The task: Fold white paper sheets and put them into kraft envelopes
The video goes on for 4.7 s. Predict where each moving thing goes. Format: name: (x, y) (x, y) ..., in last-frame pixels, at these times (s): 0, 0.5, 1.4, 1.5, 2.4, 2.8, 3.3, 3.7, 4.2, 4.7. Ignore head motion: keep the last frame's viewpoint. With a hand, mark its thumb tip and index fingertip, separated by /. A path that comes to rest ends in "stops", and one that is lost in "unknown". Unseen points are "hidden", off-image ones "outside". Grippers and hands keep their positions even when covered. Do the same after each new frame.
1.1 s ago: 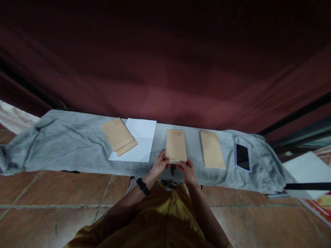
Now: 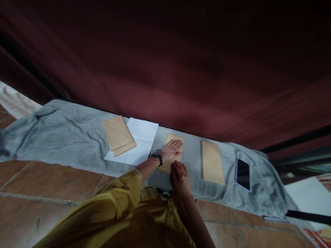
left hand: (181, 154)/(183, 145) (175, 168)/(180, 160) (170, 185)/(177, 174) (170, 185)/(176, 174) (169, 185)/(174, 175) (170, 184)/(175, 175) (170, 183)/(174, 175) (169, 182)/(171, 176) (168, 182)/(174, 175) (169, 183)/(174, 175)
right hand: (175, 172)/(172, 164) (175, 175)/(171, 172) (174, 153)/(173, 145) (174, 151)/(174, 143) (170, 160)/(167, 153) (172, 147)/(172, 140) (166, 156)/(163, 149) (168, 168)/(164, 161) (172, 160)/(170, 153) (175, 153)/(176, 145)

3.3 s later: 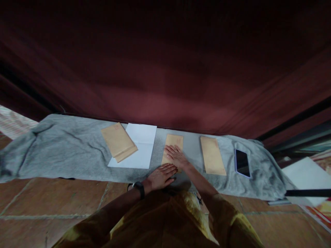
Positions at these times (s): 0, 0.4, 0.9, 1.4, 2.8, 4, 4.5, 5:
left hand: (174, 180)/(177, 172) (173, 179)/(175, 174) (173, 180)/(177, 172) (173, 180)/(178, 173) (174, 165)/(176, 157) (168, 166)/(171, 159) (165, 167)/(171, 159) (179, 176)/(182, 167)
right hand: (167, 156)/(164, 149) (170, 167)/(166, 161) (174, 159)/(171, 152) (175, 152)/(175, 144) (176, 175)/(173, 166) (178, 168)/(175, 166) (169, 180)/(168, 168) (175, 181)/(174, 169)

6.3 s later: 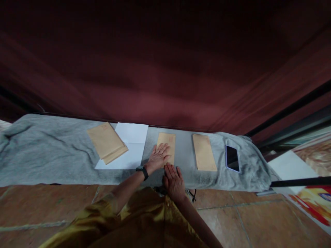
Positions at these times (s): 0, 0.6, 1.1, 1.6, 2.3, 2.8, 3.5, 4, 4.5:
kraft envelope: (166, 150) (165, 150) (171, 143) (165, 151) (165, 151) (165, 152) stops
left hand: (168, 156)/(170, 148) (159, 163)/(158, 156) (169, 162)/(169, 157) (157, 167)/(159, 158) (171, 151)/(173, 143) (172, 153)/(175, 146) (161, 182)/(165, 169) (159, 187)/(160, 171) (158, 189)/(159, 172)
right hand: (165, 178)/(164, 167) (166, 175)/(164, 166) (171, 163)/(168, 162) unknown

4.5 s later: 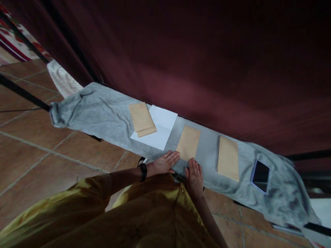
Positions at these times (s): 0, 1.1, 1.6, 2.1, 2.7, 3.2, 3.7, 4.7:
kraft envelope: (188, 143) (188, 144) (188, 141) (189, 143) (188, 142) (204, 144) (212, 149) (228, 157)
left hand: (175, 172)/(180, 159) (175, 171)/(180, 157) (176, 171)/(180, 158) (176, 168)/(178, 157) (177, 158)/(182, 157) (186, 164)/(191, 164) (169, 159)/(176, 158) (162, 146)/(164, 143)
right hand: (187, 170)/(189, 160) (187, 137)/(189, 131) (183, 152)/(183, 144) (186, 165)/(188, 156) (197, 164)/(194, 162) (207, 158)/(201, 161) unknown

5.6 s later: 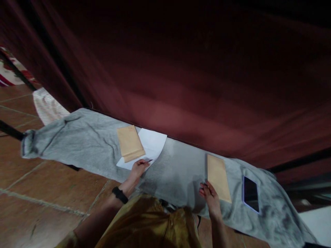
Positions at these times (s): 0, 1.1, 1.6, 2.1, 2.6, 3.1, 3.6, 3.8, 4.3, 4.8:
white paper sheet: (148, 149) (170, 165) (180, 169) (179, 167) (180, 167) (179, 167) (180, 167) (180, 167) (177, 169) (177, 169)
left hand: (149, 164)/(147, 166) (182, 186)/(185, 186) (168, 181)/(169, 171) (166, 181)/(168, 172) (174, 179)/(178, 168) (172, 177)/(170, 166) (173, 178)/(169, 165) (174, 171)/(173, 161) (180, 154)/(181, 147) (176, 149)/(174, 142)
right hand: (204, 186)/(205, 183) (185, 176)/(183, 177) (193, 179)/(193, 181) (194, 180)/(195, 175) (177, 178)/(178, 169) (184, 179)/(189, 171) (188, 180)/(194, 172) (184, 168)/(185, 161) (183, 154)/(184, 148) (191, 154)/(195, 150)

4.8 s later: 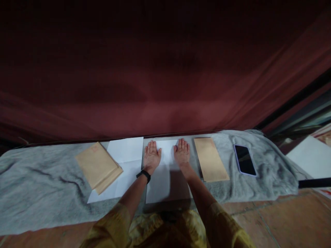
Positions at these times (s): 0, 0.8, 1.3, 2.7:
left hand: (159, 149)/(154, 142) (161, 178)/(155, 165) (166, 197)/(166, 182) (144, 191)/(137, 176)
right hand: (176, 147)/(180, 140) (177, 172)/(180, 161) (168, 190)/(167, 176) (190, 194)/(178, 184)

